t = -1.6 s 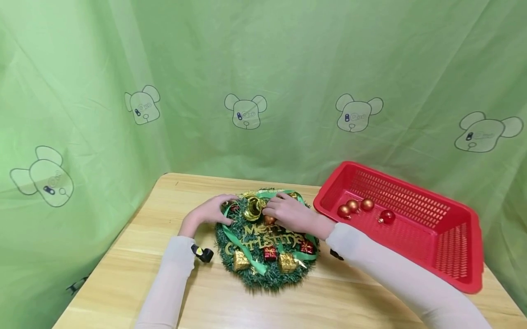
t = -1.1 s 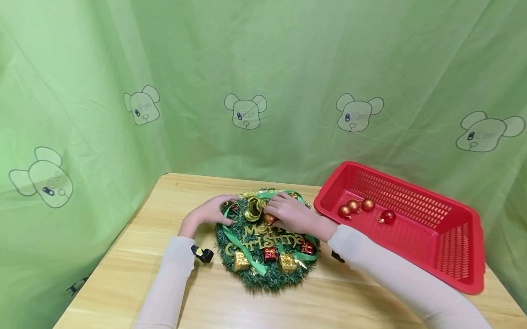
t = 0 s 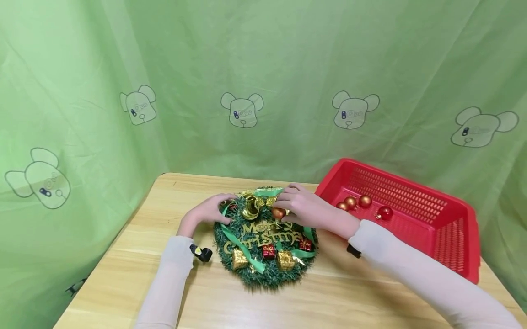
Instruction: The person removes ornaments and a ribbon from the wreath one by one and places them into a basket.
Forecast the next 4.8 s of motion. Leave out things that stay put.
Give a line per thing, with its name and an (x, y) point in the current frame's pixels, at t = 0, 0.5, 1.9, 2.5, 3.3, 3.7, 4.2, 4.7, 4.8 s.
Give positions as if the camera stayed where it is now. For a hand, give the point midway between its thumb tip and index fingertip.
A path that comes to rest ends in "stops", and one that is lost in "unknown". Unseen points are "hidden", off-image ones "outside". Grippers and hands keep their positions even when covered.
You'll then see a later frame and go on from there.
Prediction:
orange-gold ball ornament: (279, 213) (293, 205) (341, 180) (358, 181) (366, 189) (365, 193) (365, 200) (366, 205) (365, 205)
right hand: (290, 214) (306, 205) (352, 180) (369, 183) (376, 192) (375, 196) (376, 200) (378, 205) (378, 205)

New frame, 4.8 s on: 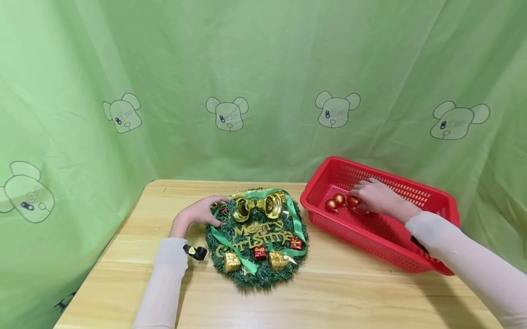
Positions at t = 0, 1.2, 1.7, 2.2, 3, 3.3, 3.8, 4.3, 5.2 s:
right hand: (364, 200) (363, 203) (363, 203) (362, 200) (357, 190) (352, 186) (337, 186) (319, 201) (307, 219)

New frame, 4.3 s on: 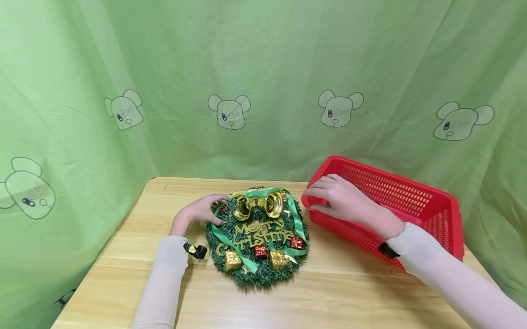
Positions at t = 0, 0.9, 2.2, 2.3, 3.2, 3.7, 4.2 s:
right hand: (320, 201) (308, 219) (310, 221) (310, 221) (307, 217) (306, 213) (315, 204)

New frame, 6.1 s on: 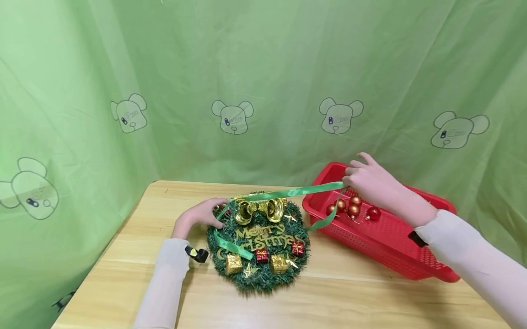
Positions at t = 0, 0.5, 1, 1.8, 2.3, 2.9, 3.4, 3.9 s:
green satin ribbon: (288, 193) (314, 186) (341, 182) (390, 170) (400, 176) (413, 185) (384, 231) (360, 228)
right hand: (360, 188) (385, 177) (411, 175) (472, 152) unknown

